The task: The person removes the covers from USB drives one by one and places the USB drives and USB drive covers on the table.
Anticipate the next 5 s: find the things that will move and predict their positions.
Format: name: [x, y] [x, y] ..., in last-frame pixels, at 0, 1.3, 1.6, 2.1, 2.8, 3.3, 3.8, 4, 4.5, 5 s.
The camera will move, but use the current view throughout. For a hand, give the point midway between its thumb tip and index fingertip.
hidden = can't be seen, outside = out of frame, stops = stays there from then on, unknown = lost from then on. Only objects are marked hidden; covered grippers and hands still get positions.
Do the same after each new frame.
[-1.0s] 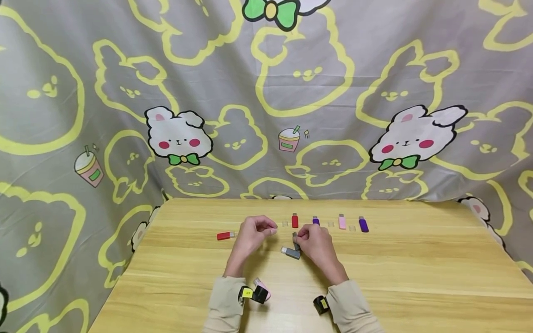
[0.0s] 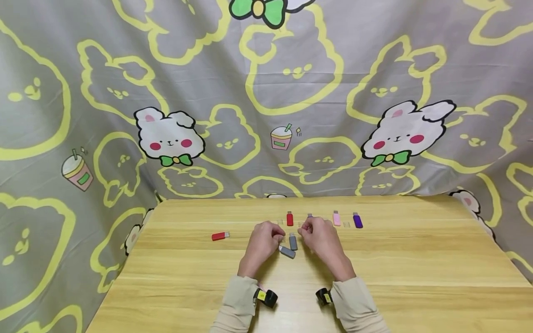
gray USB drive: [287, 252] [280, 250] [279, 251] [273, 258] [285, 238] [293, 237] [297, 239] [310, 234] [321, 234] [320, 243]
clear USB cover: [281, 248] [278, 248] [277, 250] [270, 260] [279, 235] [287, 235] [279, 228] [254, 219] [283, 229] [307, 242]
left hand: [283, 238] [259, 220] [259, 220] [261, 220] [282, 235] [289, 235] [276, 229] [258, 221] [282, 229] [307, 242]
right hand: [301, 234] [283, 255] [282, 256] [276, 263] [287, 241] [292, 239] [296, 241] [309, 235] [320, 234] [321, 242]

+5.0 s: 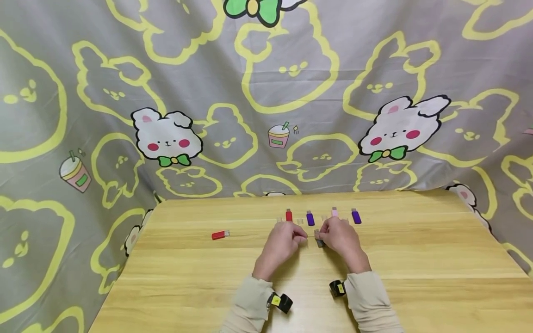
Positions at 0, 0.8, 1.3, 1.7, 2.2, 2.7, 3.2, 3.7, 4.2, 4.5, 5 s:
pink USB drive: [258, 285] [258, 285] [258, 285] [258, 285] [255, 280] [254, 281] [265, 267] [282, 243] [285, 241] stops
clear USB cover: [253, 278] [253, 278] [253, 278] [253, 278] [251, 277] [250, 280] [259, 265] [275, 239] [278, 239] stops
left hand: [306, 239] [311, 243] [285, 211] [240, 206] [208, 206] [198, 208] [220, 211] [267, 229] [280, 241] [281, 242] [284, 241]
right hand: [320, 239] [329, 236] [312, 233] [278, 257] [251, 281] [251, 283] [260, 272] [278, 245] [282, 242] [283, 245] [288, 245]

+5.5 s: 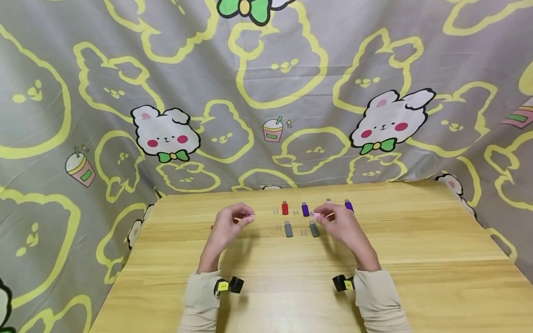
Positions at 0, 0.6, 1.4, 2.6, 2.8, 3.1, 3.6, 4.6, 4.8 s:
pink USB drive: [318, 216] [339, 226] stops
red USB drive: [218, 227] [218, 227] [218, 227] [218, 227] [218, 227] [218, 227] [215, 227] [255, 219] [277, 215]
clear USB cover: [254, 216] [294, 225] [329, 228] stops
clear USB cover: [225, 225] [225, 225] [225, 225] [225, 225] [225, 225] [225, 225] [235, 226] [258, 228] [274, 225]
left hand: [255, 218] [295, 227] [330, 228] [230, 195] [203, 193] [185, 196] [176, 202] [225, 200] [254, 206]
right hand: [316, 217] [340, 228] [346, 228] [300, 218] [275, 217] [236, 221] [215, 231] [251, 222] [272, 214]

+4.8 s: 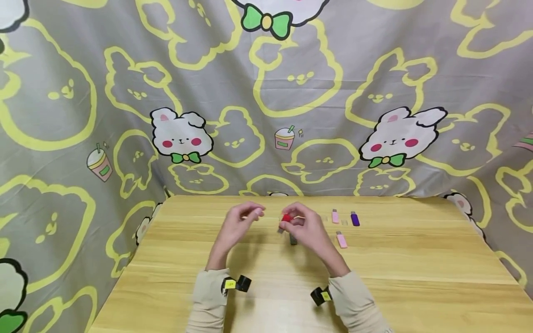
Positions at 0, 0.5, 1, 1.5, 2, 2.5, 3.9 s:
red USB drive: [285, 221] [299, 221] [294, 224] [296, 230] [311, 231] [365, 225] [366, 239]
clear USB cover: [281, 230] [292, 222] [289, 225] [290, 229] [277, 215] [292, 221] hidden
left hand: [262, 211] [291, 224] [292, 226] [292, 229] [279, 217] [294, 221] unknown
right hand: [280, 220] [299, 221] [295, 229] [295, 233] [311, 230] [364, 223] unknown

